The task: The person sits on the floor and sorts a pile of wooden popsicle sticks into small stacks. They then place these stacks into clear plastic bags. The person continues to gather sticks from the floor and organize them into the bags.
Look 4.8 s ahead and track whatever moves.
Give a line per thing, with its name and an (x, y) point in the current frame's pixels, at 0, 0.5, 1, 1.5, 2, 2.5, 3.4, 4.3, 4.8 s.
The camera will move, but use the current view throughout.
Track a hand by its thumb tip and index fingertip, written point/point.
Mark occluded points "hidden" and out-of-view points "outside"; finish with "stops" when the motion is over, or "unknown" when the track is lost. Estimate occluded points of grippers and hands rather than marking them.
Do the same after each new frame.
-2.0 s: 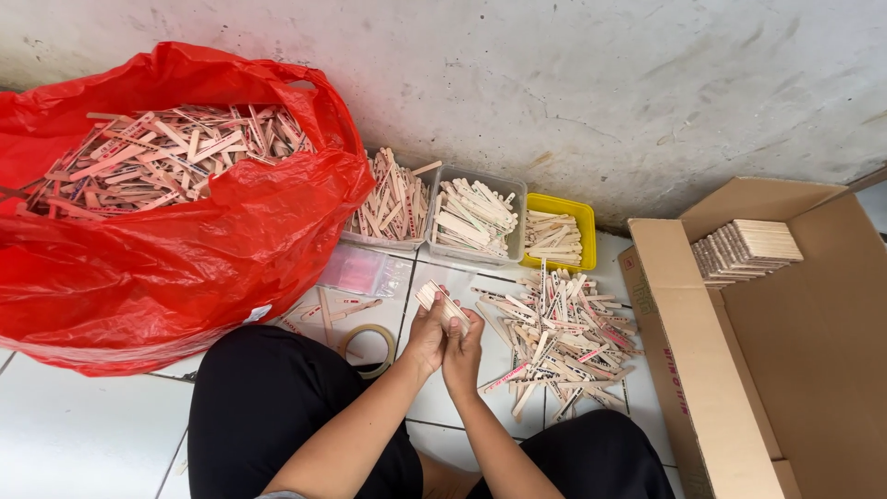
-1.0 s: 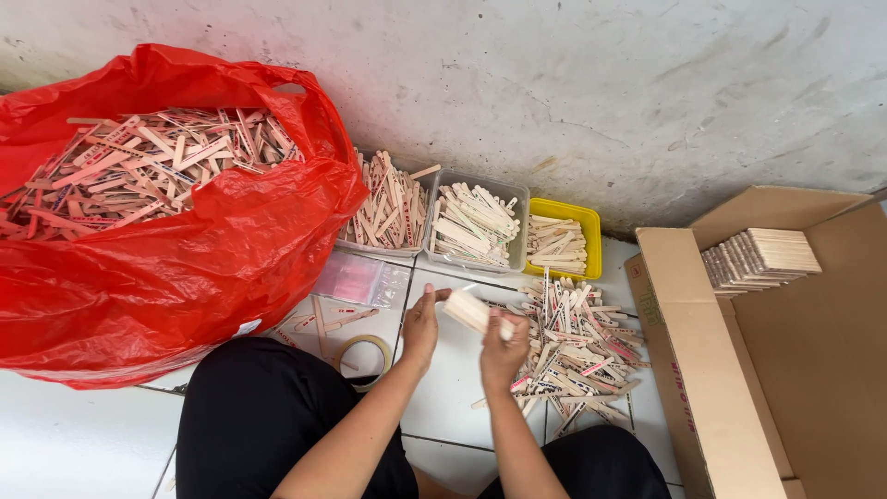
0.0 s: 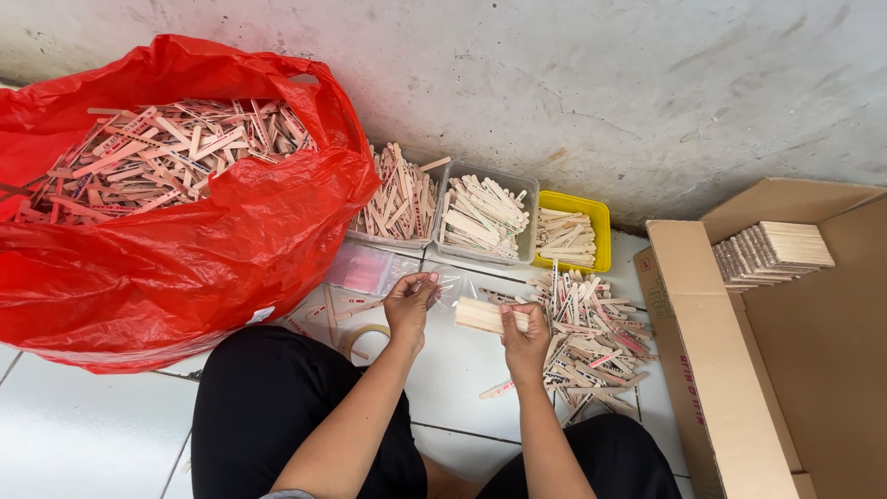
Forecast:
stack of wooden popsicle sticks: (489, 317) (507, 309) (500, 310) (474, 301) (447, 308) (438, 302) (429, 304) (414, 300) (410, 296)
small clear plastic bag: (449, 288) (451, 291) (470, 297) (469, 294) (449, 304) (440, 303) (432, 305) (421, 304) (416, 300)
left hand: (436, 274)/(429, 275) (457, 291)/(440, 273) (469, 297)/(450, 276) (483, 311)/(449, 270) (449, 284)/(447, 277) (455, 283)/(454, 281) (440, 280)/(436, 283) (423, 277)/(419, 282) (419, 273)/(416, 275)
right hand: (504, 304)/(507, 310) (526, 305)/(526, 312) (515, 306)/(518, 312) (491, 311)/(498, 310) (479, 310)/(473, 313) (449, 332)/(454, 312) (448, 324)/(449, 311) (470, 325)/(471, 302) (552, 324)/(566, 315)

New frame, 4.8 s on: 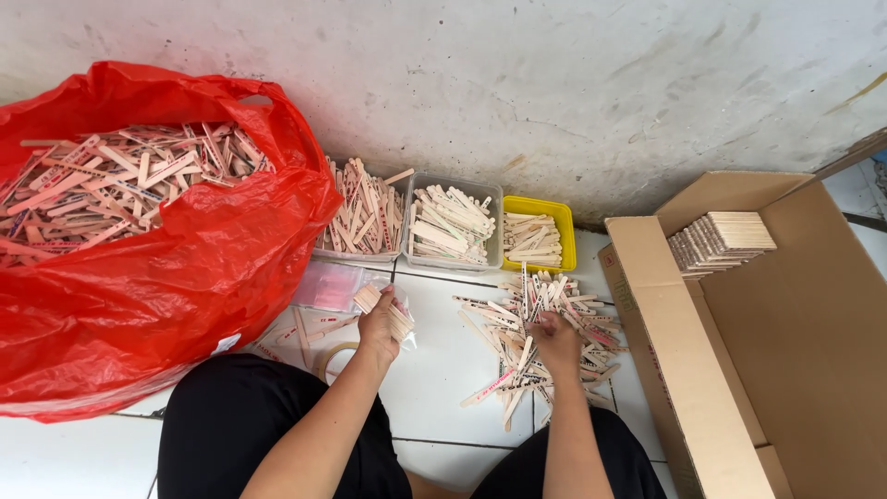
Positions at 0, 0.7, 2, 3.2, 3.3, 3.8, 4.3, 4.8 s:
small handful of popsicle sticks: hidden (559, 316) (534, 321) (479, 319) (489, 318) (463, 314) (454, 325) (448, 319)
right hand: (526, 326)/(539, 317) (545, 320)/(547, 319) (529, 319)/(531, 319) (474, 323)/(479, 315) (482, 312)/(477, 320) (435, 302)/(441, 321) (425, 310)/(434, 332) (452, 305)/(436, 306)

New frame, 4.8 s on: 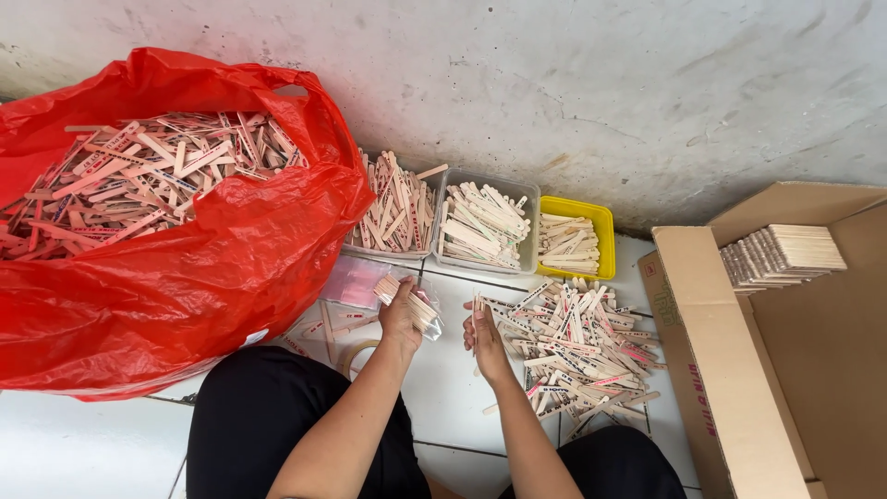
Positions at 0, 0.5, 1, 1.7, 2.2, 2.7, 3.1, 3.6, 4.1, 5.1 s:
stack of wooden popsicle sticks: (406, 302) (405, 304) (412, 306) (415, 307) (419, 309) (436, 313) (426, 308) (427, 310) (451, 319) (442, 318)
small clear plastic bag: (413, 306) (411, 308) (422, 312) (426, 312) (426, 310) (439, 314) (430, 309) (432, 311) (454, 320) (446, 319)
small handful of popsicle sticks: (477, 324) (473, 345) (460, 339) (465, 341) (466, 347) (472, 347) (465, 351) (478, 348) stops
left hand: (412, 278)/(409, 281) (411, 282)/(407, 283) (417, 281)/(412, 288) (417, 280)/(417, 292) (425, 284)/(424, 291) (456, 295)/(448, 289) (436, 285)/(431, 286) (439, 287)/(431, 288) (485, 323)/(466, 303) (465, 306)/(448, 292)
right hand: (482, 310)/(465, 309) (472, 346)/(463, 352) (458, 341)/(451, 350) (461, 340)/(454, 349) (462, 337)/(453, 329) (466, 368)/(477, 317) (468, 375)/(466, 332) (478, 368)/(475, 326) (468, 371)/(493, 307) (480, 363)/(499, 321)

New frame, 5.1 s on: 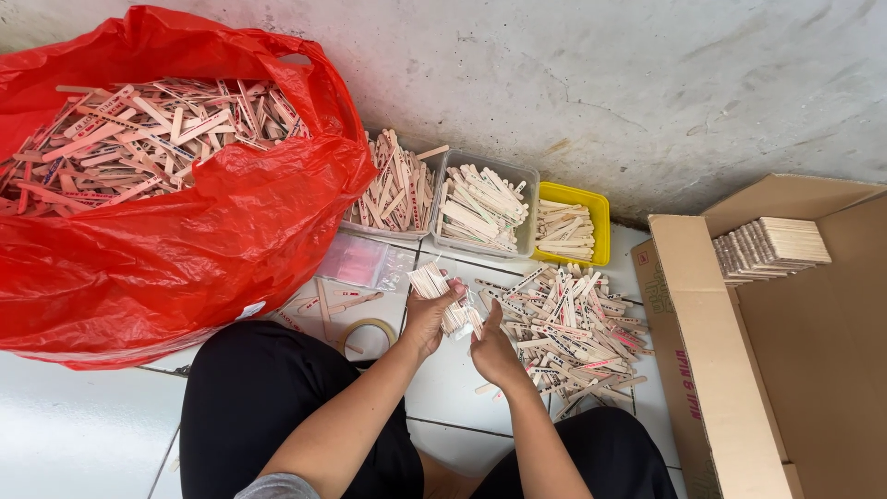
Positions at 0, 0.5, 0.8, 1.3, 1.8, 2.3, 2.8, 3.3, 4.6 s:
stack of wooden popsicle sticks: (439, 298) (445, 298) (423, 281) (416, 279) (417, 278) (419, 276) (420, 276) (437, 282) (426, 286)
small clear plastic bag: (443, 299) (447, 301) (427, 282) (420, 281) (420, 279) (422, 277) (427, 279) (439, 284) (430, 289)
small handful of popsicle sticks: (477, 324) (471, 325) (469, 309) (464, 305) (463, 295) (459, 292) (473, 291) (466, 298) hidden
left hand: (463, 287)/(446, 274) (476, 308)/(454, 280) (453, 279)/(430, 258) (441, 268)/(422, 255) (435, 261)/(423, 252) (432, 260)/(423, 251) (436, 262)/(426, 253) (459, 273)/(446, 260) (445, 271)/(441, 277)
right hand: (476, 343)/(496, 303) (473, 342)/(490, 292) (476, 320)/(477, 309) (477, 314)/(476, 306) (480, 308)/(484, 297) (470, 306)/(469, 295) (480, 304)/(481, 292) (474, 306)/(473, 293) (553, 342)/(555, 331)

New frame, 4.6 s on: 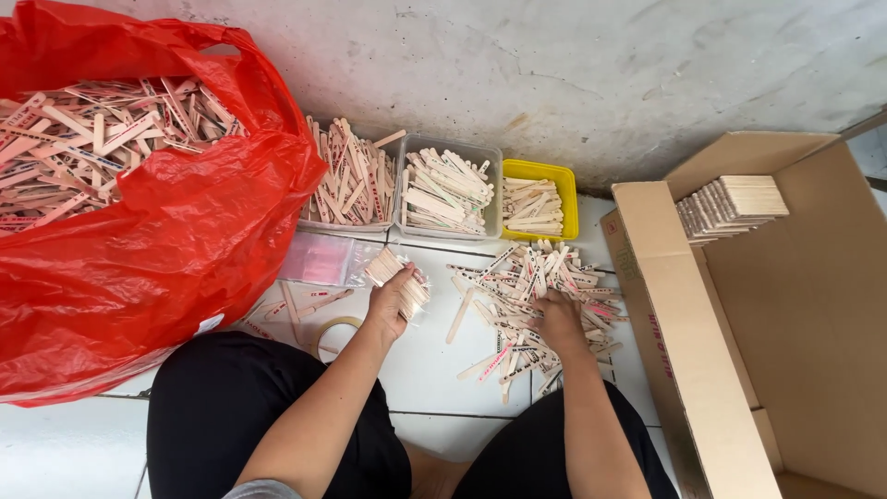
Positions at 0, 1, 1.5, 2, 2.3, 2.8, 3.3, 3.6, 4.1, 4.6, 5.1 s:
stack of wooden popsicle sticks: (396, 280) (388, 291) (392, 287) (389, 285) (375, 282) stops
small clear plastic bag: (401, 283) (397, 293) (399, 290) (397, 288) (381, 284) stops
small handful of popsicle sticks: hidden (509, 302) (530, 284) (489, 287) (452, 290) (450, 291) (453, 291) (433, 296) (440, 310) (443, 301) (449, 301)
left hand: (414, 263)/(411, 269) (405, 271)/(401, 275) (409, 270)/(404, 274) (406, 268)/(399, 271) (390, 262)/(381, 266) stops
right hand: (530, 322)/(532, 310) (508, 309)/(510, 296) (514, 286)/(509, 288) (467, 264)/(464, 295) (430, 269)/(433, 292) (431, 273)/(444, 272) (430, 275)/(434, 307) (428, 288)/(421, 284) (436, 299)/(427, 300) (439, 298)/(428, 291) (448, 289)/(439, 295)

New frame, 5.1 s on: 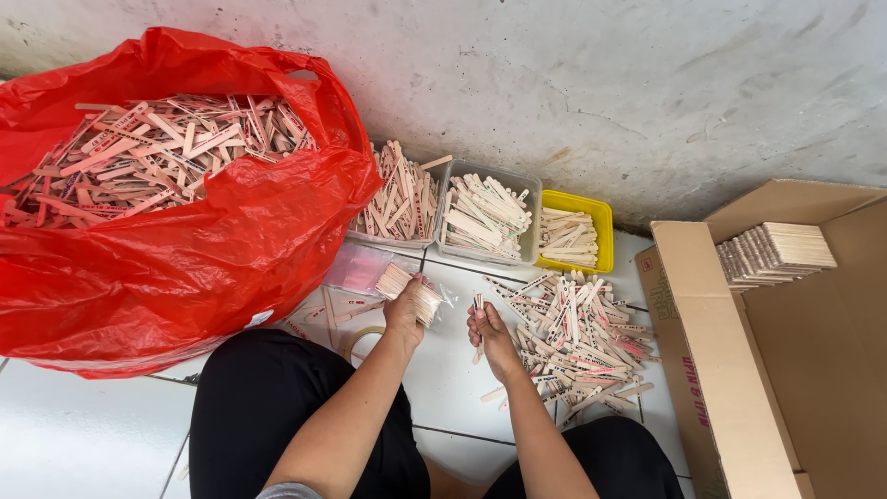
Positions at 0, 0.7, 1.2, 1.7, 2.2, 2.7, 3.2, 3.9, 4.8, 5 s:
stack of wooden popsicle sticks: (409, 292) (410, 292) (410, 291) (417, 288) (444, 302) (437, 299) (451, 303) (435, 293) stops
small clear plastic bag: (417, 295) (418, 294) (419, 294) (423, 292) (446, 302) (440, 302) (453, 306) (437, 297) stops
small handful of popsicle sticks: hidden hidden hidden hidden hidden hidden hidden (564, 299) (524, 305) (510, 304)
left hand: (423, 273)/(417, 276) (423, 272)/(418, 275) (424, 274)/(419, 275) (430, 270)/(427, 272) (468, 299)/(456, 289) (467, 298)/(449, 286) (476, 306)/(463, 295) (438, 272)/(438, 276) (434, 280)/(434, 281) (432, 278)/(433, 281)
right hand: (480, 308)/(470, 312) (472, 309)/(470, 320) (476, 308)/(474, 310) (469, 335)/(466, 341) (474, 331)/(483, 301) (483, 354)/(478, 317) (479, 333)/(484, 306) (560, 326)/(565, 308) (527, 301)/(514, 299) (511, 303)/(497, 302)

